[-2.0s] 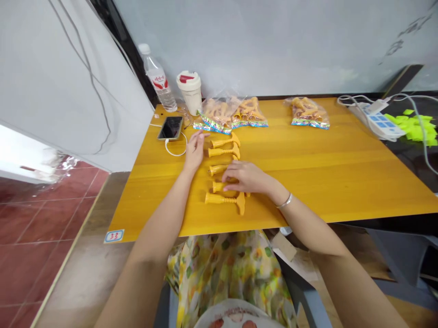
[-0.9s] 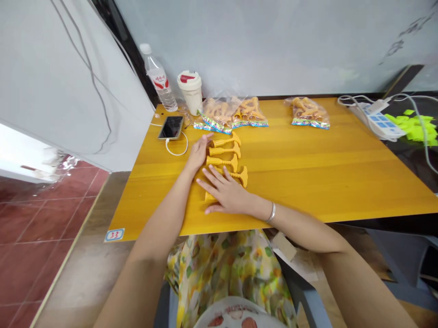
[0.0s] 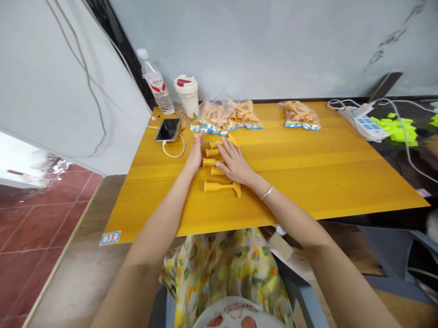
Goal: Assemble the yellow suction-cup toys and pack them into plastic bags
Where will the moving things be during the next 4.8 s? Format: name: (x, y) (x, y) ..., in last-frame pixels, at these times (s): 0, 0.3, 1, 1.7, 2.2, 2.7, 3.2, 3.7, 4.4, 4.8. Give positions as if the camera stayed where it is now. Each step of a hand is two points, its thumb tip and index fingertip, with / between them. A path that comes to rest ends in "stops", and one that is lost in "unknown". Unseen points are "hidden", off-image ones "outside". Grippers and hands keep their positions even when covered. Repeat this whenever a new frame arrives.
yellow toy hammer: (223, 188) (223, 188) (223, 188) (223, 188) (223, 188) (223, 188) (223, 188) (229, 184) (250, 211) (233, 204)
yellow toy hammer: (213, 162) (211, 163) hidden hidden (228, 159) stops
yellow toy hammer: (215, 152) (212, 153) hidden hidden (222, 149) (227, 149) stops
yellow toy hammer: (218, 144) (215, 145) (223, 143) (230, 141) stops
clear plastic bag with colorful header: (213, 114) (213, 114) (213, 114) (213, 114) (216, 116) (213, 119) (192, 175) (186, 177) (195, 178) (205, 184)
left hand: (194, 135)/(205, 131) (197, 136)/(208, 134) (198, 136)/(211, 130) (202, 151)/(211, 146) (206, 116)/(215, 122) (165, 125)/(192, 136) (128, 181)/(131, 183) (212, 197)/(211, 177) (209, 198)/(211, 184) (233, 217)/(236, 195)
right hand: (213, 165)/(214, 145) (209, 154)/(214, 140) unknown

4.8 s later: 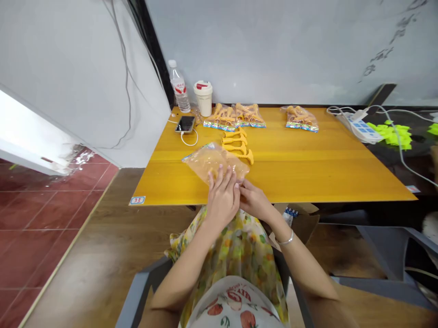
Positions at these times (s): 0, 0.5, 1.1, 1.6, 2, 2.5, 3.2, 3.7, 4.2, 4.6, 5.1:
yellow toy hammer: (236, 180) (217, 172) (201, 184) (189, 193) (187, 186) (186, 185) (197, 186) (190, 196) (193, 188) (192, 190) (186, 185)
yellow toy hammer: (241, 155) (241, 155) (241, 155) (241, 155) (237, 154) (242, 161) (214, 173) (197, 185) (196, 178) (194, 180) (192, 176)
yellow toy hammer: (235, 148) (235, 148) (235, 148) (235, 148) (235, 148) (235, 148) (235, 148) (235, 148) (235, 148) (233, 148) (235, 162)
clear plastic bag with colorful header: (215, 164) (209, 162) (209, 163) (198, 181) (196, 180) (198, 178) (203, 178) (196, 185) (200, 179) (199, 180) (194, 176)
left hand: (236, 186)/(240, 171) (224, 189)/(227, 173) (235, 198)/(240, 179) (225, 189)/(227, 172) (228, 186)/(223, 172) (225, 186)/(224, 182) (238, 182)/(240, 182) (234, 181)/(237, 184) (235, 184)/(235, 188) (228, 188)/(231, 180) (226, 185)/(228, 185)
right hand: (234, 198)/(228, 192) (227, 189)/(225, 183) unknown

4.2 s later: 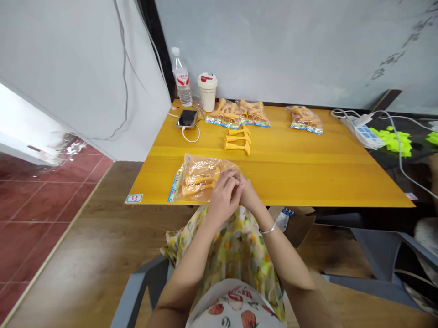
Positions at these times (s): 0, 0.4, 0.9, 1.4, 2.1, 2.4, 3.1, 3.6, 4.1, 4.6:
yellow toy hammer: (196, 189) (194, 190) (188, 185) (184, 187) (192, 189) (198, 180) (199, 174) stops
yellow toy hammer: (201, 179) (198, 180) (195, 176) (189, 177) (200, 181) (205, 172) (208, 165) stops
yellow toy hammer: (237, 147) (237, 148) (239, 162) (251, 171) (213, 172) (215, 164) (222, 159) stops
yellow toy hammer: (237, 138) (237, 138) (237, 138) (237, 138) (237, 138) (237, 138) (238, 139) (234, 139) (235, 147) (288, 186)
clear plastic bag with colorful header: (203, 179) (201, 179) (196, 175) (198, 176) (206, 180) (213, 175) (218, 172) stops
left hand: (240, 186)/(240, 190) (231, 189)/(234, 181) (229, 186)/(231, 186) (221, 177)/(222, 180) (234, 190)/(239, 189) (240, 193)/(239, 187) (232, 184)/(224, 164) (233, 187)/(228, 169) (233, 186)/(226, 166) (250, 198)/(240, 174)

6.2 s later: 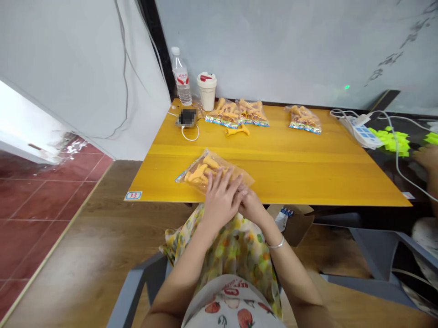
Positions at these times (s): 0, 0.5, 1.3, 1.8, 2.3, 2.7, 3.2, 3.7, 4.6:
yellow toy hammer: (238, 131) (238, 131) (256, 146) (247, 178) hidden hidden hidden hidden hidden
clear plastic bag with colorful header: (214, 173) (207, 171) (205, 171) (202, 171) (217, 165) (223, 167) (225, 166) (228, 156) (228, 170)
left hand: (241, 192)/(243, 175) (233, 188)/(225, 170) (232, 188)/(231, 175) (230, 175)/(233, 174) (245, 192)/(247, 191) (235, 186)/(231, 168) (234, 185)/(232, 167) (238, 180)/(233, 157) (224, 207)/(225, 181)
right hand: (233, 197)/(221, 189) (253, 168)/(244, 168) (254, 140)/(257, 136) (252, 178)/(255, 175) unknown

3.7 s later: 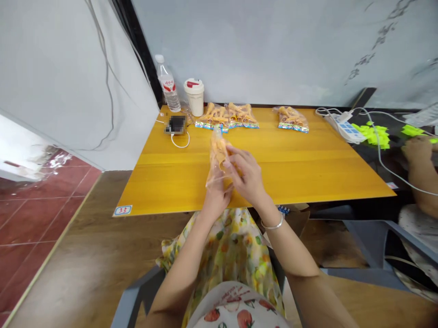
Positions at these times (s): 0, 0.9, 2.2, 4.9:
clear plastic bag with colorful header: (219, 162) (221, 175) (217, 173) (270, 118)
left hand: (232, 184)/(225, 162) (219, 213)/(218, 187) (225, 204)/(233, 190) (231, 156)/(223, 138)
right hand: (228, 163)/(224, 164) (252, 200)/(240, 196) (240, 187)/(242, 196) (272, 102)/(276, 102)

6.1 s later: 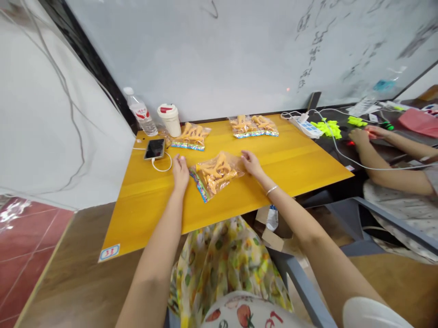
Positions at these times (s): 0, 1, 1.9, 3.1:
clear plastic bag with colorful header: (217, 174) (212, 179) (211, 181) (201, 180)
bunch of yellow toy hammers: (216, 173) (208, 179) (203, 181) (214, 182)
left hand: (181, 157)/(179, 155) (187, 180)/(185, 176) (185, 179)/(187, 180) (170, 174)/(170, 174)
right hand: (240, 156)/(238, 153) (233, 180)/(229, 180) (209, 195)/(204, 174) (224, 193)/(213, 176)

